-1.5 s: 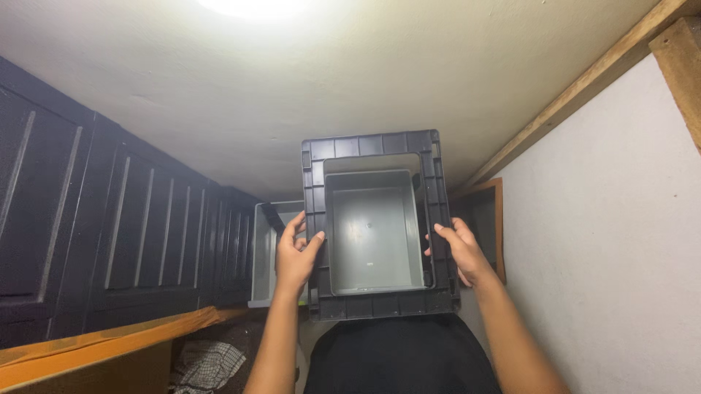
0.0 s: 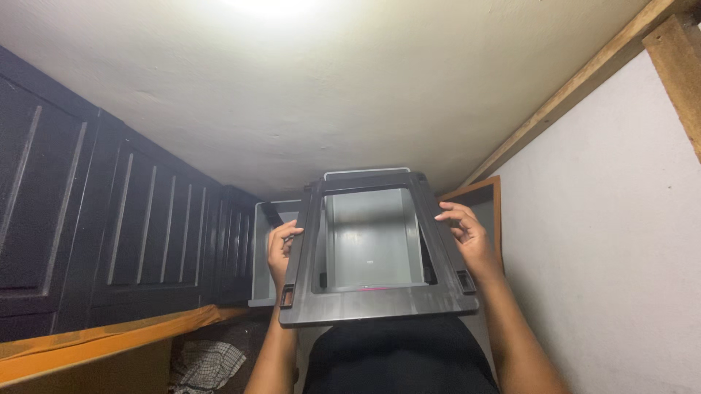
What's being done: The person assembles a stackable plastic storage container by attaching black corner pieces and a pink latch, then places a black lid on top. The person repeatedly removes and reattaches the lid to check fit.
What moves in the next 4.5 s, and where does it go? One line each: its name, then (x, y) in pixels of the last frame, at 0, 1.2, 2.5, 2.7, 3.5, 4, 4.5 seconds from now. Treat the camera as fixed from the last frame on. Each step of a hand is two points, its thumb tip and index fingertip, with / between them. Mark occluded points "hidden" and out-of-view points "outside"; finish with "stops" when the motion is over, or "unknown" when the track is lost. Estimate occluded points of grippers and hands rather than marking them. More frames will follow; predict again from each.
black plastic frame lid: (375, 243) (374, 220) (365, 230) (348, 230) (293, 234) (298, 223) (322, 217)
left hand: (310, 239)/(302, 230) (311, 236)/(304, 221) (309, 243)/(299, 237) (295, 244)/(285, 239) (246, 234)/(248, 225) (263, 217)/(259, 217) (289, 215)/(282, 216)
right hand: (450, 231)/(439, 219) (454, 226)/(452, 213) (427, 241)/(443, 223) (411, 238)/(424, 218) (345, 242)/(363, 229) (405, 280)/(431, 271) (419, 274)/(429, 270)

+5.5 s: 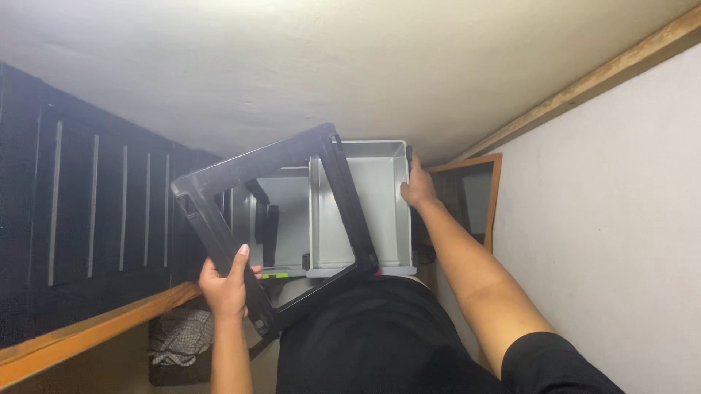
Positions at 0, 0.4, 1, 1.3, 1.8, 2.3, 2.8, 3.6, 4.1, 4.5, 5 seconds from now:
black plastic frame lid: (283, 228) (281, 233) (250, 251) (230, 257) (201, 249) (186, 248) (176, 246) (172, 245) (181, 235) (195, 229) (215, 225)
left hand: (245, 248)/(238, 249) (244, 253)/(237, 253) (212, 281)/(205, 282) (195, 286)/(189, 286) (161, 281)/(158, 280) (147, 280)/(143, 282) (137, 279)/(133, 277) (136, 276)/(131, 277) (138, 264)/(135, 264) (151, 256)/(146, 254) (172, 250)/(166, 249)
right hand: (405, 183)/(417, 150) (410, 187)/(413, 148) (399, 178)/(410, 142) (394, 174)/(416, 142) (392, 176)/(413, 153) (315, 177)/(305, 143) (304, 185)/(290, 148) (297, 190)/(289, 145) (303, 185)/(302, 157) (397, 169)/(422, 152) (390, 165)/(412, 150)

